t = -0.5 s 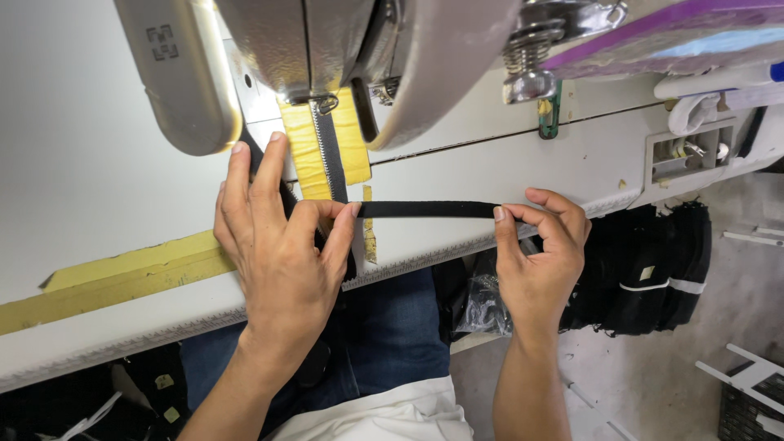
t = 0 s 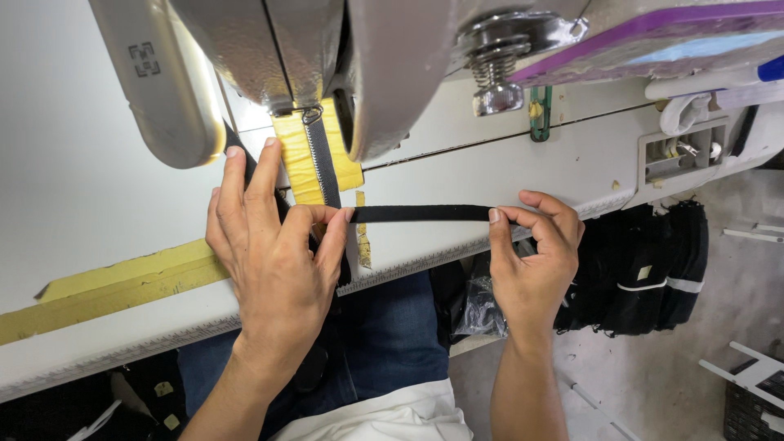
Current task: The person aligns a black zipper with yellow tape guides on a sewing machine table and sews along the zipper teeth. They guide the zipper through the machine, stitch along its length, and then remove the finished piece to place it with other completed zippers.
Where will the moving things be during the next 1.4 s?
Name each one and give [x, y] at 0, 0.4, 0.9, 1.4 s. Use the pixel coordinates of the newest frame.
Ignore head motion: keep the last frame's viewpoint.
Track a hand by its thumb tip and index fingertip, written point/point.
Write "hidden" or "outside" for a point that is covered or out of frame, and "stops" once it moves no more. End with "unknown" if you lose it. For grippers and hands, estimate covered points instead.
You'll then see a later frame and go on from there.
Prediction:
right hand: [494, 211]/[498, 213] [494, 211]/[499, 213] [493, 210]/[499, 213] [493, 211]/[523, 211]

